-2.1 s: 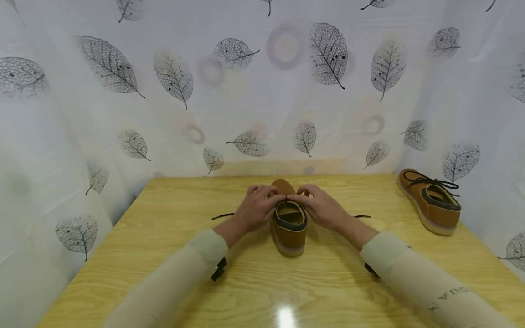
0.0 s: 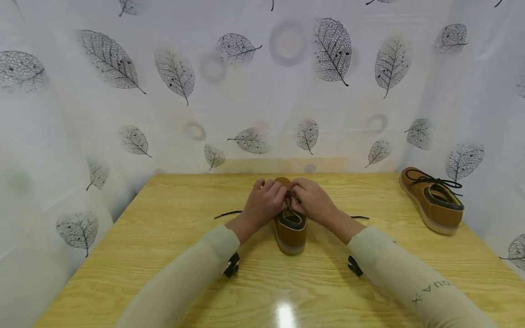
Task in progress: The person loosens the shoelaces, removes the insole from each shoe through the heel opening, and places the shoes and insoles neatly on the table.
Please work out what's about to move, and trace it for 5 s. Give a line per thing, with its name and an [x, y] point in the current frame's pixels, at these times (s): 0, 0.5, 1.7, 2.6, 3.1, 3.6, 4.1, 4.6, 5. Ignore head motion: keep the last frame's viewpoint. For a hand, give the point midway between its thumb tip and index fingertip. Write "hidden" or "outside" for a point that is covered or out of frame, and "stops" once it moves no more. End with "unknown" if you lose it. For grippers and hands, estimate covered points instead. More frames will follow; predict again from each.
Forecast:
left hand: [281, 193] [279, 195] [276, 197] [275, 197] [275, 197] [271, 199] [267, 201] stops
right hand: [293, 197] [293, 197] [296, 197] [299, 195] [301, 195] [304, 197] [308, 197] [313, 199] [318, 200]

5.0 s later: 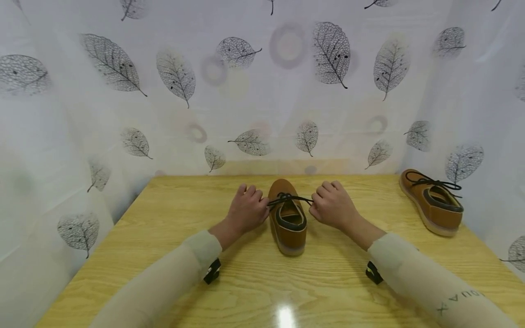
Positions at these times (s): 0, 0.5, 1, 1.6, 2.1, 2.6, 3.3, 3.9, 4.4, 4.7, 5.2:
left hand: [264, 204] [264, 204] [262, 205] [259, 202] [248, 207] [237, 212] [214, 211] [202, 209] [200, 209] [211, 205] [268, 196]
right hand: [317, 201] [322, 204] [321, 206] [325, 207] [325, 209] [330, 209] [354, 190] [377, 180] [344, 195] [319, 195] [305, 197]

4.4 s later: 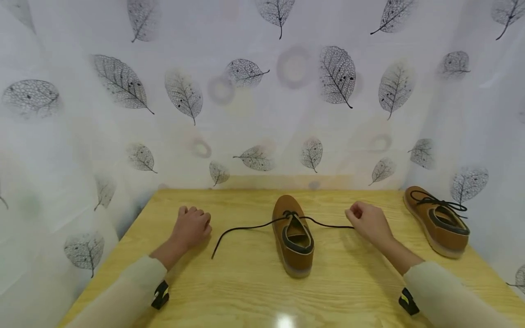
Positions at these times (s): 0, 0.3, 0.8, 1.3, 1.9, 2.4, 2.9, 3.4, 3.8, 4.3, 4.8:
left hand: [205, 224] [217, 221] [274, 213] [286, 221] [288, 217] [287, 216] [286, 218] [286, 218] [286, 216] [283, 215] [278, 216]
right hand: [349, 212] [325, 212] [311, 214] [301, 219] [301, 222] [300, 222] [301, 224] [299, 217] [299, 215] [302, 216] [305, 215]

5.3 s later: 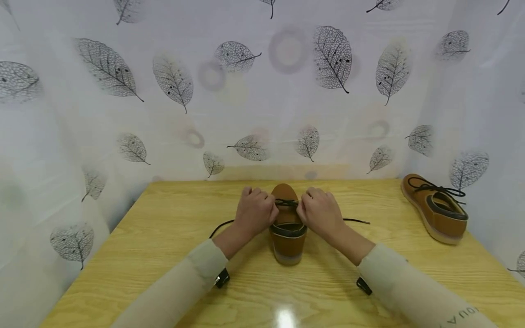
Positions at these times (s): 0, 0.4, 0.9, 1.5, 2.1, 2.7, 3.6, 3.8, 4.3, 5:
left hand: [269, 205] [264, 205] [272, 201] [288, 216] [284, 209] [283, 201] [280, 200] [286, 216] [291, 223] [290, 229]
right hand: [304, 204] [309, 203] [303, 203] [294, 203] [291, 213] [293, 205] [296, 205] [295, 204] [296, 203] [303, 200]

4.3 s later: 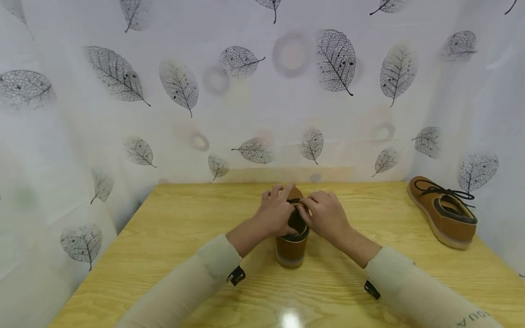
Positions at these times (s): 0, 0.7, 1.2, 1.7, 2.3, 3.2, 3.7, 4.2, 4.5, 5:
tan and white insole: hidden hidden hidden hidden hidden hidden hidden [292, 233] [291, 222] [292, 230]
left hand: [295, 226] [294, 231] [293, 232] [298, 234] [297, 231] [290, 242] [296, 241] [294, 227] [295, 216] [297, 223]
right hand: [300, 206] [307, 202] [311, 204] [312, 204] [307, 208] stops

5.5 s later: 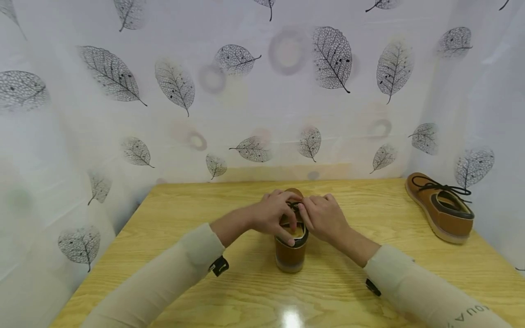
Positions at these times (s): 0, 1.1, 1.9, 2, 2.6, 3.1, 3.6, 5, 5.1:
tan and white insole: [293, 230] [294, 225] [296, 224] [295, 221] [293, 221] [295, 221] [295, 224] [295, 217] [295, 216]
left hand: [293, 238] [299, 231] [294, 225] [293, 222] [284, 219] [285, 217] [284, 221] [283, 213] [284, 212]
right hand: [302, 208] [302, 210] [303, 211] [304, 211] [303, 212] [304, 211] [304, 212] [305, 213] [309, 217]

